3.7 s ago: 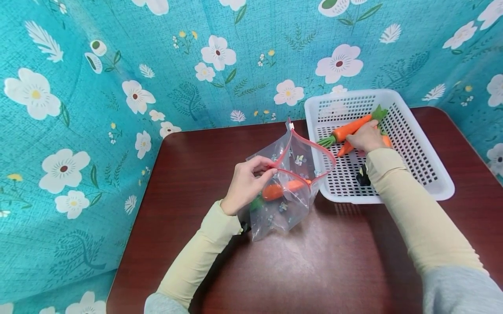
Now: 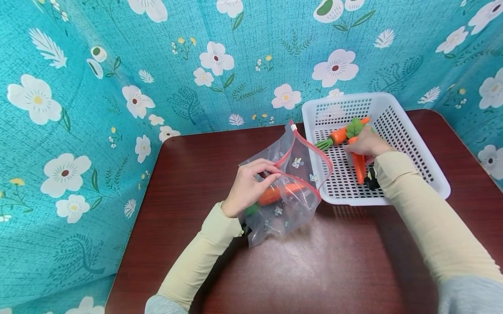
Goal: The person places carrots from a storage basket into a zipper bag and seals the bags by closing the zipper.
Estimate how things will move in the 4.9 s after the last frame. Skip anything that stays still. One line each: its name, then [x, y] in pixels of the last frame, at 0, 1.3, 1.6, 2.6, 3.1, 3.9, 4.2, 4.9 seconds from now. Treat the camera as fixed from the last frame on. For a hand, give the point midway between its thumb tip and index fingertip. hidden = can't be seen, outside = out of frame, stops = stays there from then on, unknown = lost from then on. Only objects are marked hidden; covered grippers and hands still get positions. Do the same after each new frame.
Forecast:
toy carrot with broad leaves: [358, 158] [353, 148] [353, 148] [349, 139] [349, 129] [343, 126] [334, 130] [312, 144]
right hand: [361, 141] [351, 131] [351, 130] [355, 120] [362, 109] [361, 108] [352, 114] [328, 132]

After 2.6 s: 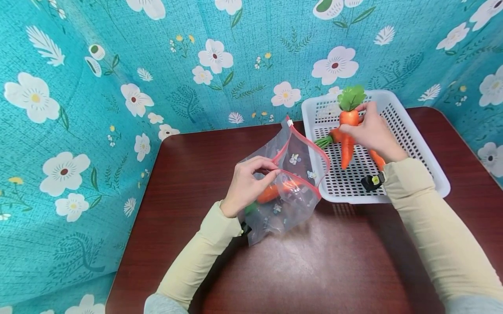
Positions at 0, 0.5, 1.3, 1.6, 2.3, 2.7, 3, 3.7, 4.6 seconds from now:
toy carrot with broad leaves: [348, 137] [348, 127] [343, 124] [333, 128] [312, 142] [305, 147] [304, 149] [285, 195] [285, 195]
right hand: [355, 118] [361, 107] [361, 106] [351, 112] [327, 131] [321, 136] [320, 139] [324, 144] [360, 114]

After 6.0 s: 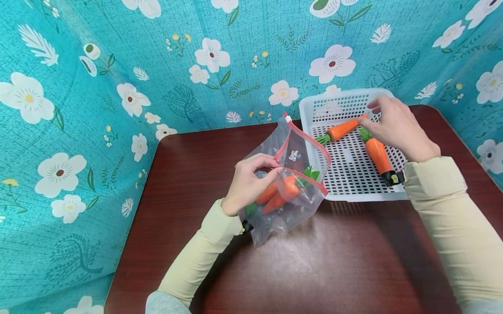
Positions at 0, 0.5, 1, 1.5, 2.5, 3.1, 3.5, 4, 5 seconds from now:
right hand: [371, 111] [377, 117] [376, 124] [375, 140] [376, 144] [375, 145] [376, 147] [376, 149] [369, 141]

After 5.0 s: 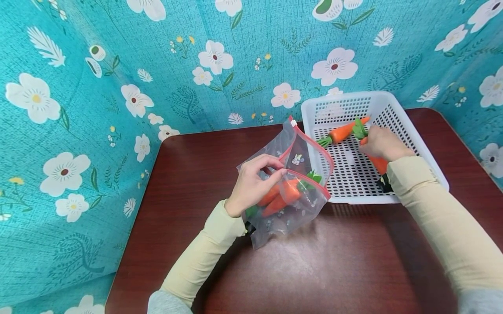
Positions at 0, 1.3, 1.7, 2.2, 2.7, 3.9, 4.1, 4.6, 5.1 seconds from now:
plump toy carrot with long leaves: [374, 156] [355, 144] [352, 140] [352, 134] [353, 131] [348, 122] [345, 123] [339, 122] [326, 127]
right hand: [371, 143] [360, 125] [361, 118] [363, 112] [365, 108] [366, 98] [364, 98] [357, 101] [342, 113]

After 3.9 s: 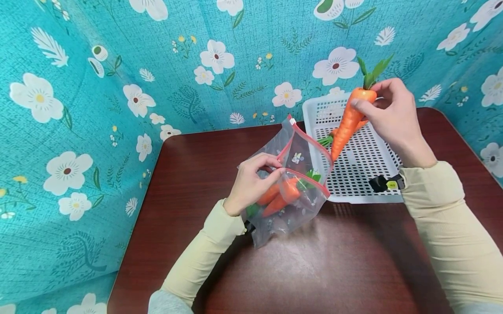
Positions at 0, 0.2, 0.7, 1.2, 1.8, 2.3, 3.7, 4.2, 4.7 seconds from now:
plump toy carrot with long leaves: [349, 121] [347, 121] [341, 121] [327, 126] [314, 136] [308, 143] [274, 191] stops
right hand: [367, 97] [366, 97] [358, 100] [343, 112] [330, 122] [323, 134] [323, 136] [331, 133] [345, 123]

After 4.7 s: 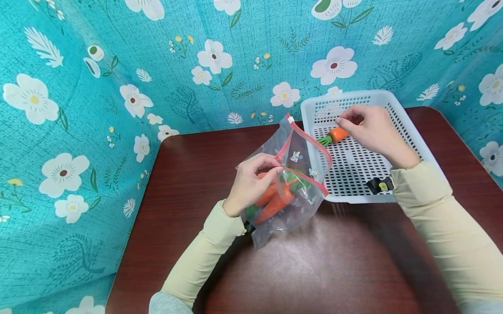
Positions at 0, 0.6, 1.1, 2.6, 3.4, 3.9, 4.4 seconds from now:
slim toy carrot with short stalks: [346, 131] [346, 131] [346, 131] [348, 134] [351, 139] stops
right hand: [343, 122] [346, 120] [347, 127] [346, 138] [346, 143] [343, 148] [342, 149]

